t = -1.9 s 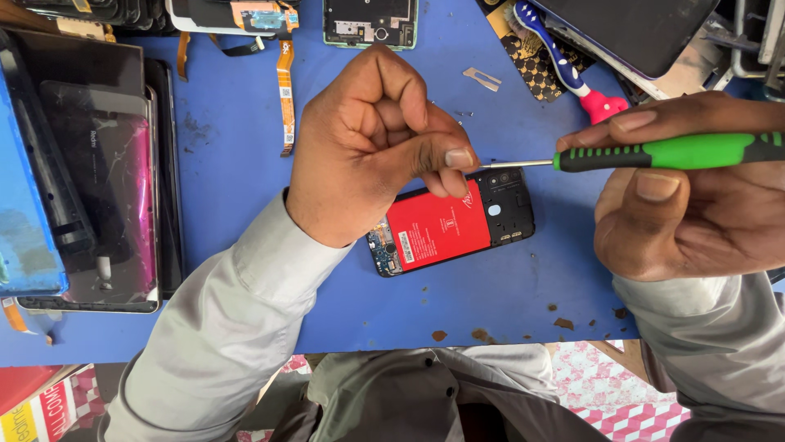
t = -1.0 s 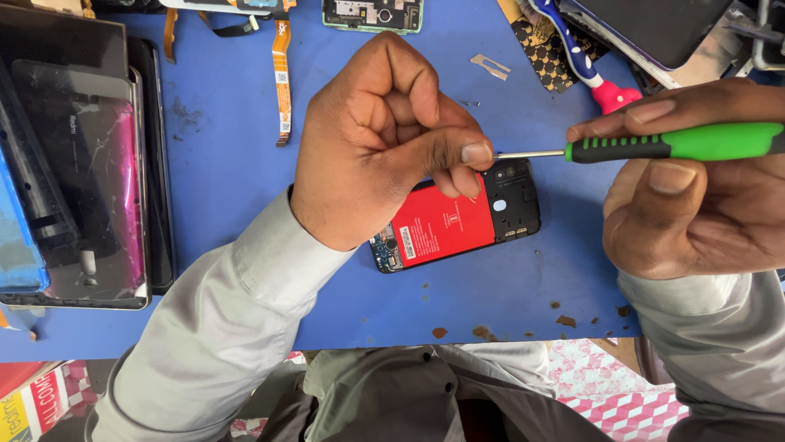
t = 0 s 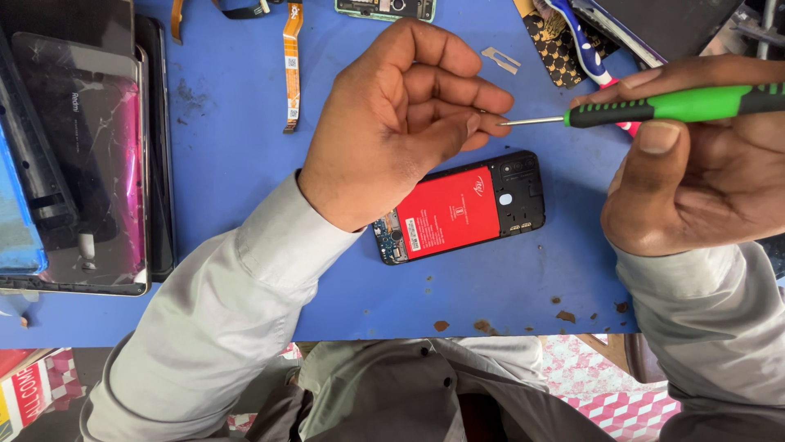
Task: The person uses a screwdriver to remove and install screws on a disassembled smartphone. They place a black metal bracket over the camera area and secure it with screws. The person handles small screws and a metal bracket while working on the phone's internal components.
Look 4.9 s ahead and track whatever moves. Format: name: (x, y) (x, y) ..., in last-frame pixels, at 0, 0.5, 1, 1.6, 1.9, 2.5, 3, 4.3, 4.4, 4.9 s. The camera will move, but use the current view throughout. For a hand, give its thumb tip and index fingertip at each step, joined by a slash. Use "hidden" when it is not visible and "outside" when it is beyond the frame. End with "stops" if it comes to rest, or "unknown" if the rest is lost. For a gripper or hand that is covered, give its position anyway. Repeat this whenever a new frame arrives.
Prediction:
green and black screwdriver: (687, 106) (680, 110) (682, 114) (696, 113) (696, 129) (680, 140) (678, 142) (692, 126) (694, 133) (599, 152)
tiny screw: (502, 124) (497, 128) (498, 131) (506, 127) (503, 129) (496, 126) (498, 124) (516, 138) (519, 147) hidden
left hand: (463, 119)/(466, 70) (462, 114)/(451, 77) (477, 129)/(470, 120) (484, 119)/(485, 82) (482, 110)/(479, 79) (482, 105)/(467, 86) (486, 106)/(468, 93) (498, 143)/(493, 137) (505, 154)/(499, 145) (477, 197)/(498, 194)
right hand: (655, 114)/(644, 95) (650, 111)/(643, 93) (649, 117)/(758, 70) (664, 116)/(756, 65) (664, 124)/(681, 92) (644, 131)/(639, 121) (638, 130)/(641, 119) (646, 124)/(641, 115) (647, 127)/(642, 118) (584, 152)/(609, 119)

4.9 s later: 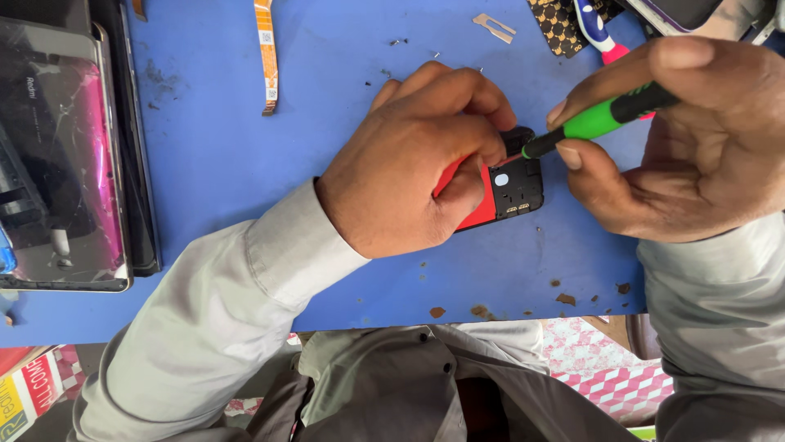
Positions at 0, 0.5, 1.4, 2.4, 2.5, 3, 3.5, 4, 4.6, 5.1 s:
green and black screwdriver: (599, 119) (566, 133) (551, 148) (524, 171) (521, 178) (524, 171) (513, 179) (516, 190) (527, 185) (518, 190)
left hand: (469, 174)/(491, 170) (469, 191)/(497, 174) (453, 161)/(485, 143) outside/(280, 45) outside/(272, 44) outside (375, 25)/(347, 30) (382, 27)/(351, 37) (392, 41)/(367, 41) (405, 55)/(382, 51)
right hand: (583, 120)/(609, 81) (558, 151)/(572, 87) (522, 162)/(547, 101) (526, 199)/(534, 160) (525, 195)/(532, 161) (523, 197)/(530, 159) (524, 193)/(525, 170) (518, 216)/(518, 195) (542, 208)/(535, 191) (533, 209)/(535, 177)

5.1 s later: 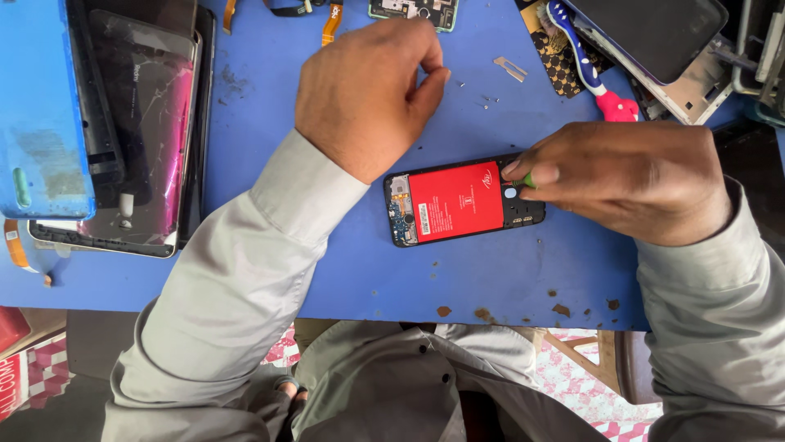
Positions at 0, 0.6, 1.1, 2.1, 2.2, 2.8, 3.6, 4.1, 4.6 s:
green and black screwdriver: (529, 179) (623, 62) (633, 62) (626, 65) (628, 65) (719, 105) (707, 109) (696, 105) (688, 104)
left hand: (442, 75)/(424, 69) (453, 86)/(447, 90) (458, 75)/(456, 78) (474, 90)/(470, 90) (475, 89)/(469, 90) (517, 105)/(498, 86) (508, 91)/(464, 75) (506, 88)/(457, 74) (514, 102)/(475, 84)
right hand: (539, 200)/(544, 163) (601, 85)/(715, 18) (607, 83)/(740, 18) (593, 86)/(723, 19) (596, 82)/(728, 17) (681, 103)/(725, 83) (673, 101)/(666, 91) (662, 99)/(657, 88) (652, 100)/(645, 98)

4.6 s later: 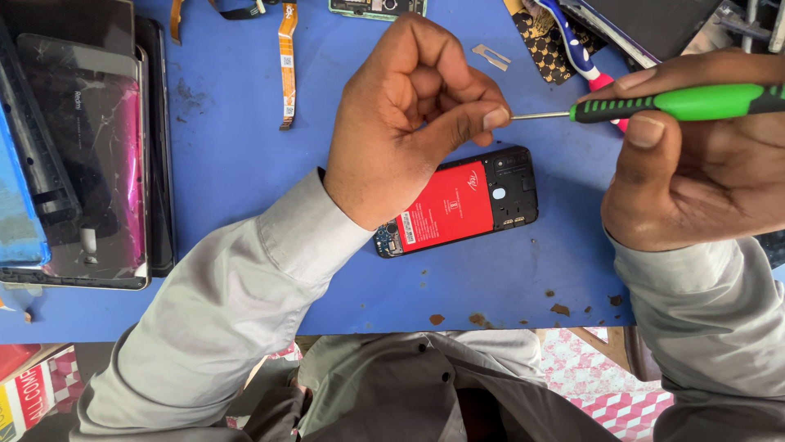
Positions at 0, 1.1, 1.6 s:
green and black screwdriver: (691, 103) (604, 93) (599, 103)
tiny screw: (512, 118) (542, 154) (540, 156)
left hand: (493, 107)/(447, 90) (503, 180)/(542, 107) (496, 184)/(546, 99)
right hand: (648, 100)/(641, 96) (586, 117)/(645, 41) (575, 131)/(633, 54)

